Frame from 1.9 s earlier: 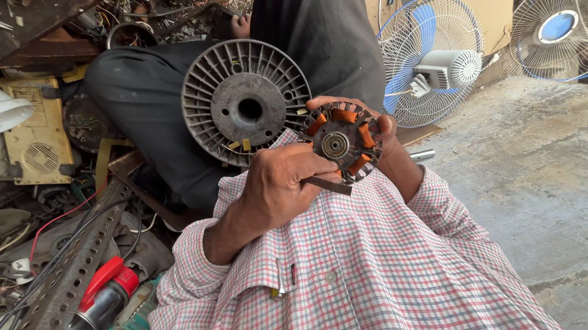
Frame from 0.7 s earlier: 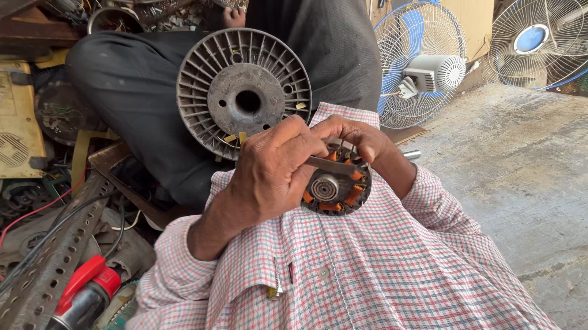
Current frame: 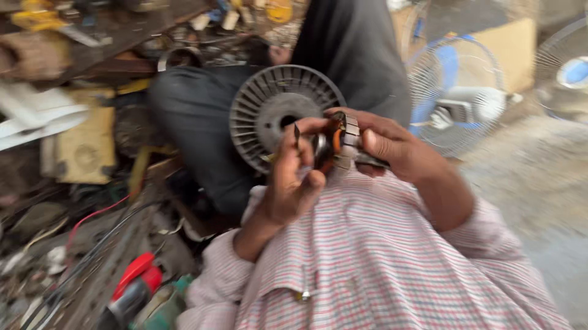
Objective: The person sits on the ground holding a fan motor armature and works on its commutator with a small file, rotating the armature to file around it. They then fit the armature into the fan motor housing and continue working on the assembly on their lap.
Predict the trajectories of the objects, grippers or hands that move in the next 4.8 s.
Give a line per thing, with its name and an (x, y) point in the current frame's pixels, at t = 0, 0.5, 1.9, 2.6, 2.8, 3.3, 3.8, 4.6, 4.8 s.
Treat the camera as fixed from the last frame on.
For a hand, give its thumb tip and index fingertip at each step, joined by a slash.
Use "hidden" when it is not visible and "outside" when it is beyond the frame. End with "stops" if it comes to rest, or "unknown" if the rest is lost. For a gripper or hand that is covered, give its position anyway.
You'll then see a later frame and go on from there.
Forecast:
motor armature with copper coils: (342, 142) (343, 153) (334, 155) (335, 146) (339, 149) (338, 162) (333, 168) (331, 142) (337, 141)
small flat metal file: (297, 138) (305, 130) (282, 140) hidden hidden hidden hidden (250, 161) (250, 161)
left hand: (316, 163)/(315, 131) (300, 141)/(323, 121) (306, 179)/(303, 171) (300, 163)/(296, 164) (296, 169)/(285, 157) (311, 164)/(318, 153) (314, 175)/(317, 172) (345, 177)/(334, 161) (341, 175)/(336, 162)
right hand: (373, 142)/(332, 123) (387, 100)/(312, 107) (373, 93)/(298, 126) (381, 93)/(306, 113) (383, 95)/(307, 119) (373, 97)/(301, 136) (361, 102)/(304, 148) (369, 95)/(311, 113) (375, 100)/(310, 111)

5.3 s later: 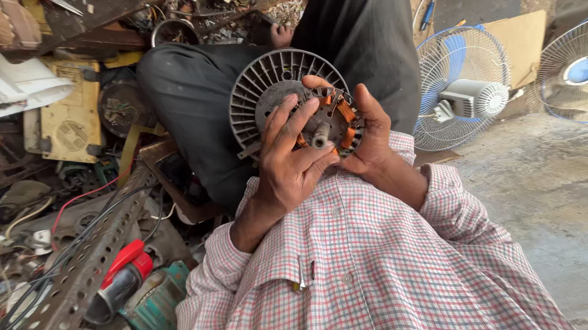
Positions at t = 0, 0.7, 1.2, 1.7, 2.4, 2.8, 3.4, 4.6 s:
motor armature with copper coils: (324, 123) (320, 112) (319, 114) (324, 109) (330, 111) (331, 122) (329, 114) (300, 110)
left hand: (339, 161)/(329, 144) (333, 149)/(326, 136) (338, 151)/(326, 129) (338, 141)/(324, 131) (289, 122)/(286, 113) (333, 154)/(325, 141) (328, 150)/(316, 139) (285, 144)/(289, 129)
right hand: (363, 84)/(309, 86) (358, 88)/(305, 81) (352, 70)/(307, 75) (359, 79)/(313, 69) (364, 68)/(308, 72) (369, 75)/(311, 82) (365, 80)/(311, 73) (309, 149)/(310, 129)

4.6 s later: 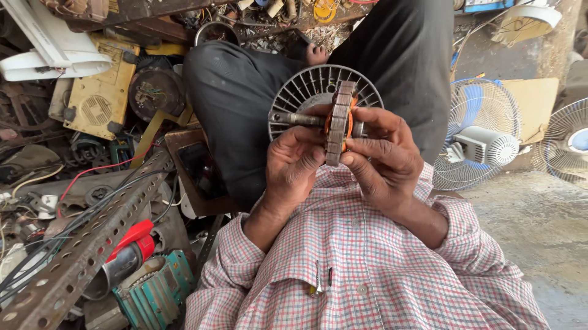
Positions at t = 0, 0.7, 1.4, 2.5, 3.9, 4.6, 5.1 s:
motor armature with copper coils: (340, 123) (374, 142) (350, 138) (344, 125) stops
small flat metal file: (284, 153) (284, 153) hidden (313, 147) hidden hidden hidden
left hand: (318, 153)/(323, 140) (369, 168)/(356, 152) (338, 129)/(342, 116) (311, 154)/(305, 152) (346, 140)/(341, 134) (348, 137)/(345, 127) (335, 133)/(337, 118)
right hand: (343, 161)/(348, 142) (426, 115)/(359, 104) (364, 165)/(371, 119) (374, 125)/(368, 121) (380, 118)/(374, 114) (382, 119)/(374, 116) (383, 109)/(377, 106)

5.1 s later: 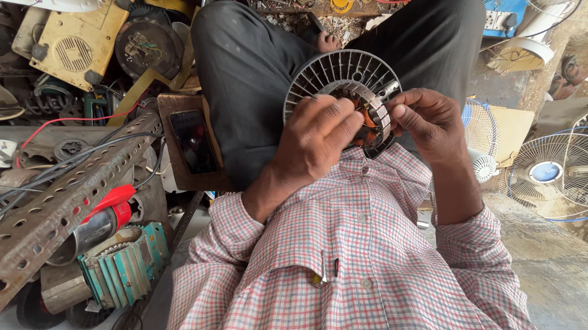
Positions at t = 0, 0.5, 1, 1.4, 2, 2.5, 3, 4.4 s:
left hand: (353, 124)/(360, 109) (360, 133)/(360, 121) (362, 134)/(361, 125) (348, 128)/(345, 125) (346, 113)/(348, 101) (352, 115)/(355, 106) (348, 109)/(349, 103) (331, 116)/(331, 111)
right hand: (399, 109)/(394, 105) (393, 118)/(383, 113) (393, 119)/(380, 116) (394, 116)/(383, 113) (393, 107)/(385, 101) (380, 100)/(373, 93) (371, 95)/(366, 86) (462, 103)/(475, 86)

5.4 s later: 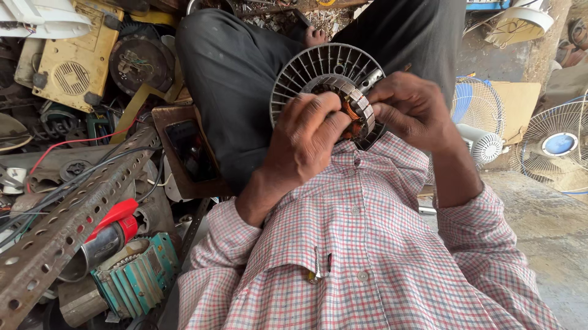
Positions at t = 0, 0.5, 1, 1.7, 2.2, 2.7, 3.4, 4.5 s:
motor armature with copper coils: (344, 109) (338, 111) (340, 109) (342, 109) (329, 115) (329, 111) (326, 110) (331, 113)
left hand: (343, 123)/(344, 117) (326, 143)/(320, 141) (286, 135)/(272, 137) (328, 98)/(331, 94) (315, 103)/(312, 100) (317, 105)/(314, 103) (312, 105)/(310, 99) (326, 131)/(329, 122)
right hand: (377, 109)/(372, 102) (377, 135)/(383, 92) (343, 138)/(362, 92) (372, 94)/(363, 83) (342, 100)/(333, 87) (343, 96)/(334, 80) (351, 89)/(348, 74) (358, 121)/(353, 109)

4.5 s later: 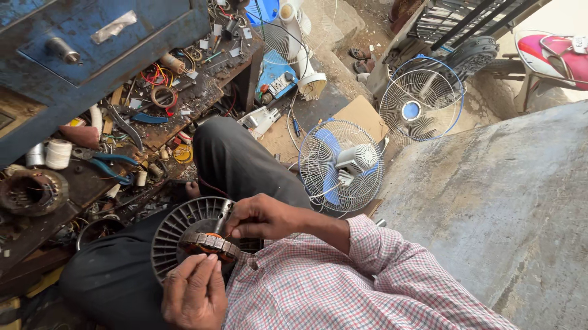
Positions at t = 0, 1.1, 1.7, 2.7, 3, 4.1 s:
motor armature with copper coils: (210, 248) (212, 249) (220, 238) (220, 240) (222, 238) (227, 249)
left hand: (218, 262)/(212, 256) (212, 258)/(208, 255) (206, 257)/(198, 256) (205, 261)/(199, 257) (207, 260)/(201, 256) (233, 200)/(237, 198)
right hand: (233, 236)/(224, 232) (232, 239)/(226, 235) (240, 222)/(238, 223) (238, 227)/(236, 226) (238, 222)/(238, 222) (273, 163)/(272, 153)

